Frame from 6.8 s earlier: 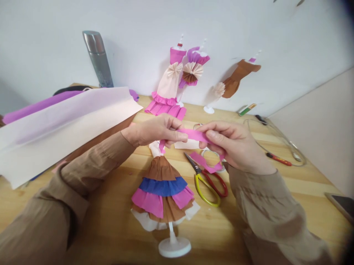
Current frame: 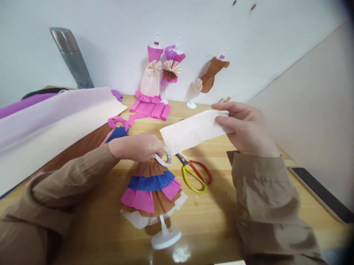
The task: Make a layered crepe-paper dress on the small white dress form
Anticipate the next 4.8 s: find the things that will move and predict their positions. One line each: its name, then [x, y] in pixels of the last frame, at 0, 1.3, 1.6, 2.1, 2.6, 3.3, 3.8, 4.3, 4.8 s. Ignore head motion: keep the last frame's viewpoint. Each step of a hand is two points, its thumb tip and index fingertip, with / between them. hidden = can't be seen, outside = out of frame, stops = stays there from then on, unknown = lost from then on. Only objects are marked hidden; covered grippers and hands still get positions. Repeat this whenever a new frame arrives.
cream crepe-paper rectangle: [195, 130] [182, 121] [183, 123] [181, 126] [177, 137] [180, 139] [186, 129] [186, 133] [183, 133]
left hand: [156, 154]/[160, 164] [160, 122]/[157, 122] [160, 122]/[162, 120] [158, 120]/[156, 124] [160, 128]/[155, 136] [164, 128]/[164, 134] [166, 129]/[167, 127] [161, 127]/[164, 123] [164, 123]/[158, 122]
right hand: [213, 119]/[214, 109] [206, 113]/[208, 117] [206, 116]/[211, 117] [203, 119]/[208, 121] [197, 125]/[197, 118] [192, 133]/[196, 133] [206, 125]/[208, 122] [210, 131]/[211, 126] [207, 128]/[208, 128]

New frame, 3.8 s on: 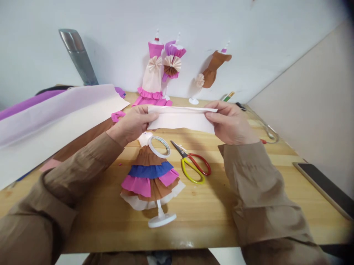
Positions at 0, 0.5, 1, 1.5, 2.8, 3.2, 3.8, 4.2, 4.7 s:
cream crepe-paper rectangle: [181, 119] [182, 122] [179, 123] [178, 121] [173, 107] [155, 116] [155, 117] [158, 119] [155, 126]
left hand: [163, 119]/[164, 117] [159, 118]/[162, 114] [162, 114]/[156, 113] [160, 117]/[157, 110] [153, 96]/[162, 105] [174, 120]/[173, 120] [156, 110]/[157, 109] [165, 117]/[164, 119] [168, 117]/[161, 119]
right hand: [201, 115]/[205, 113] [205, 120]/[206, 116] [202, 117]/[204, 118] [196, 118]/[200, 117] [192, 114]/[196, 115] [176, 123]/[178, 124] [176, 123]/[178, 125] [170, 127]/[174, 130] [164, 131]/[171, 136]

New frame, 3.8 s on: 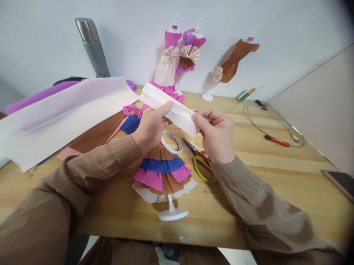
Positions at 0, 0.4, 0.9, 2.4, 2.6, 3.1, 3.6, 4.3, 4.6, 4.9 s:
cream crepe-paper rectangle: [170, 109] [173, 111] [170, 118] [169, 109] [170, 111] [171, 117] [169, 123] [163, 105] [164, 110] [165, 112]
left hand: [172, 101]/[173, 100] [181, 109]/[180, 111] [185, 109]/[176, 111] [186, 112]/[180, 113] [185, 110]/[179, 111] [187, 109]/[177, 109] [177, 94]/[167, 99] [159, 76]/[157, 81] [163, 82]/[161, 87] [166, 84]/[163, 88]
right hand: [193, 116]/[195, 118] [186, 120]/[190, 124] [180, 124]/[187, 129] [181, 126]/[187, 133] [182, 127]/[187, 134] [178, 130]/[186, 133] [176, 132]/[185, 136] [162, 197]/[166, 189] [165, 180]/[168, 185] [165, 167]/[171, 175]

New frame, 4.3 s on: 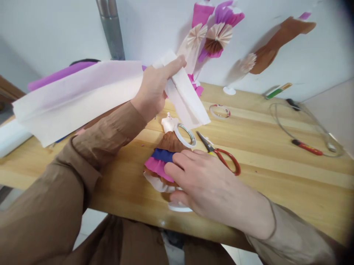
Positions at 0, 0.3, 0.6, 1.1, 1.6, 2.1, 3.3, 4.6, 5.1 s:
white tape roll: [185, 135] [185, 135] [185, 135] [185, 135] [185, 135] [185, 135] [215, 99] [206, 105] [204, 106]
cream crepe-paper rectangle: [184, 92] [184, 97] [186, 100] [194, 113] [206, 113] [235, 111] [238, 132] [222, 131] [219, 133]
left hand: [185, 56]/[183, 61] [189, 63]/[186, 69] [193, 66]/[188, 70] [210, 77]/[196, 85] [212, 71]/[204, 91] [209, 115]/[204, 120] [203, 110]/[202, 109] [204, 113]/[200, 116] [206, 114]/[199, 118]
right hand: [172, 188]/[178, 180] [177, 171]/[179, 176] [178, 159]/[185, 167] [208, 122]/[220, 103] [213, 112]/[210, 113] [240, 103]/[246, 111] [243, 116]/[237, 119] [215, 114]/[222, 129] [213, 115]/[218, 129]

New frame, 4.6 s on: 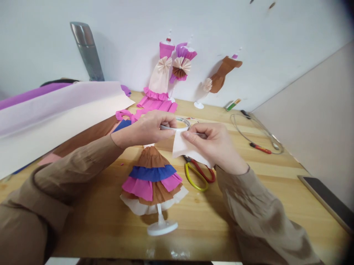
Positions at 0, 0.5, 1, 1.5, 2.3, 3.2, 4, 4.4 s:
white tape roll: [175, 124] [175, 124] [171, 119] [172, 119] [173, 116] [179, 120] stops
left hand: [173, 132]/[171, 134] [176, 132]/[170, 135] [169, 127]/[166, 130] [170, 126]/[166, 130] [170, 125]/[168, 130] [176, 129]/[173, 132] [178, 130]/[177, 133] [176, 134]/[173, 136]
right hand: [182, 133]/[190, 144] [181, 133]/[187, 144] [188, 134]/[188, 134] [188, 129]/[184, 132] [190, 129]/[190, 134] [182, 133]/[182, 137] [184, 131]/[189, 138] [183, 132]/[191, 140]

